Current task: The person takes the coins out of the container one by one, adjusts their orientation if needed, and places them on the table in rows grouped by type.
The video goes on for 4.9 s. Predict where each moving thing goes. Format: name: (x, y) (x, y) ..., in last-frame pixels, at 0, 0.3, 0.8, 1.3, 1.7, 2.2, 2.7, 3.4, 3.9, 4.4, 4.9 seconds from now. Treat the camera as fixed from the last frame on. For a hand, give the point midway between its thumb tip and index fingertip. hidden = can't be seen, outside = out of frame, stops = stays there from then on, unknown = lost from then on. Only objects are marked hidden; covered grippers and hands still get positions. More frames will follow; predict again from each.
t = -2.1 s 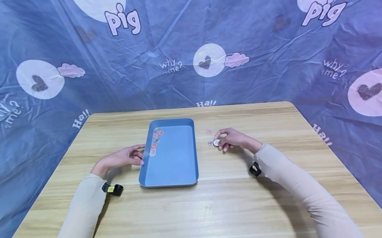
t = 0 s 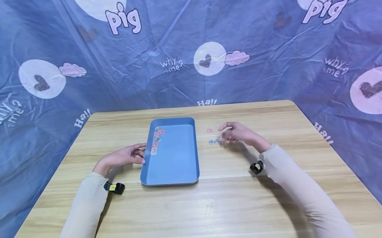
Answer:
right hand: (225, 134) (223, 129) (210, 130) (191, 128) (170, 130) (156, 137) (154, 148) (156, 153) stops

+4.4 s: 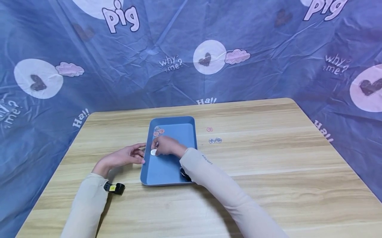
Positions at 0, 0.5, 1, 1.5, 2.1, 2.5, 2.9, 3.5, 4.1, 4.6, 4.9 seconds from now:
silver coin: (153, 152) (154, 152) (154, 152) (155, 151) (153, 146) (150, 143) (154, 138) (170, 129) (187, 127) (203, 128) (210, 128)
right hand: (157, 155) (157, 153) (158, 152) (157, 152) (154, 147) (152, 143) (157, 137) (173, 129) (190, 127) (206, 127) (214, 129)

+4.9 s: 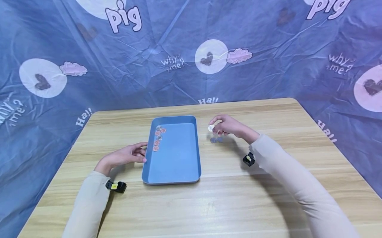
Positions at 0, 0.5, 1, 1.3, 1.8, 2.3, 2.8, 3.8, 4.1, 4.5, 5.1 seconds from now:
silver coin: (211, 128) (221, 134) (225, 136) (226, 137) stops
right hand: (216, 128) (226, 134) (230, 137) (231, 138) (231, 139) (231, 140) (231, 135) (208, 130) (193, 129) (173, 130) (157, 132)

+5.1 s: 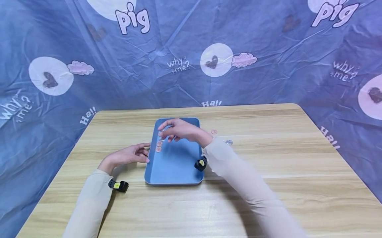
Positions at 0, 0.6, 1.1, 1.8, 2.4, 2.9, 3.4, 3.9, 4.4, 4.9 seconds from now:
right hand: (162, 133) (159, 140) (159, 147) (161, 150) (160, 150) (161, 151) (161, 152) (162, 152) (160, 151) (161, 143)

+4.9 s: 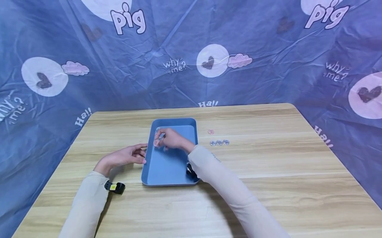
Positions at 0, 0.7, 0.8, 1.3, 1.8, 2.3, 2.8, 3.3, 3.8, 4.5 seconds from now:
copper coin: (156, 143) (152, 138) (153, 138) (163, 134) (179, 127) (199, 125) (212, 127) (215, 130) stops
right hand: (158, 144) (154, 138) (155, 138) (165, 134) (181, 128) (202, 126) (216, 128) (220, 130) stops

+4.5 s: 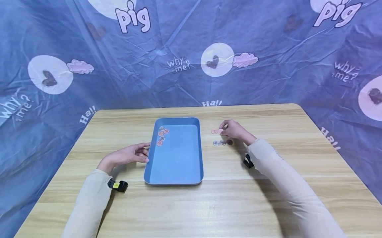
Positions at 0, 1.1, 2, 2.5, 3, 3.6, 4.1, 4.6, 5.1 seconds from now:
right hand: (225, 133) (226, 128) (225, 110) (207, 112) (182, 118) (167, 125) (161, 134) (160, 140) (160, 144)

